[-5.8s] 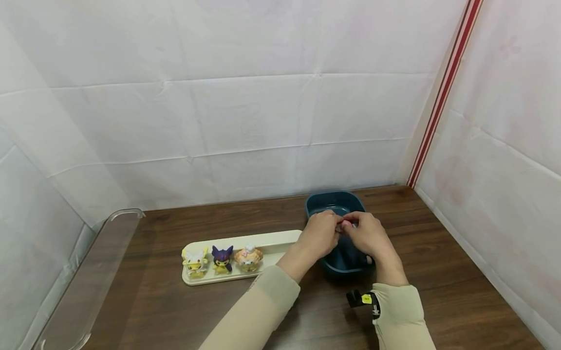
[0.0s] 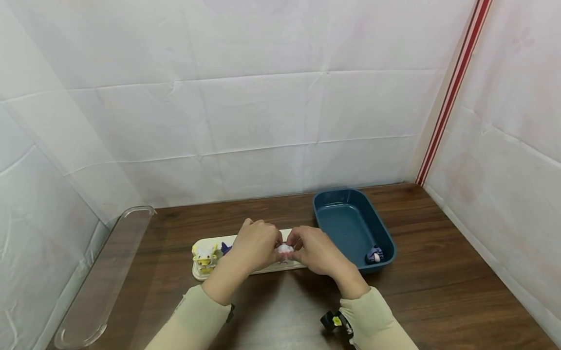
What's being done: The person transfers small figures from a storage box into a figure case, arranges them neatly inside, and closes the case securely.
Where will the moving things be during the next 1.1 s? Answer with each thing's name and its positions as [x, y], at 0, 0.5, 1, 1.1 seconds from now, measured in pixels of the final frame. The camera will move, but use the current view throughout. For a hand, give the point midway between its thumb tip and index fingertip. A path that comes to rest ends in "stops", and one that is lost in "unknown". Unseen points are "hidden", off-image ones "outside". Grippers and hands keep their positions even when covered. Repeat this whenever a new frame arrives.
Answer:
left hand: [278, 250] [280, 245] [287, 240] [290, 239]
right hand: [281, 248] [284, 247] [289, 243] [291, 242]

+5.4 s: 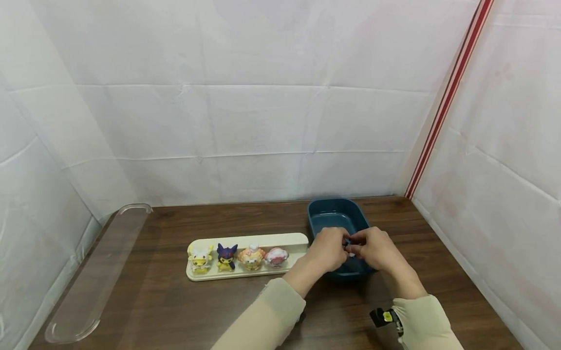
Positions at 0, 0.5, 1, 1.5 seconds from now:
dark purple and white figure: [349, 247] [345, 245] [339, 243] [331, 241]
left hand: [341, 241] [336, 236] [330, 233] [323, 233]
right hand: [339, 242] [337, 237] [332, 234] [326, 233]

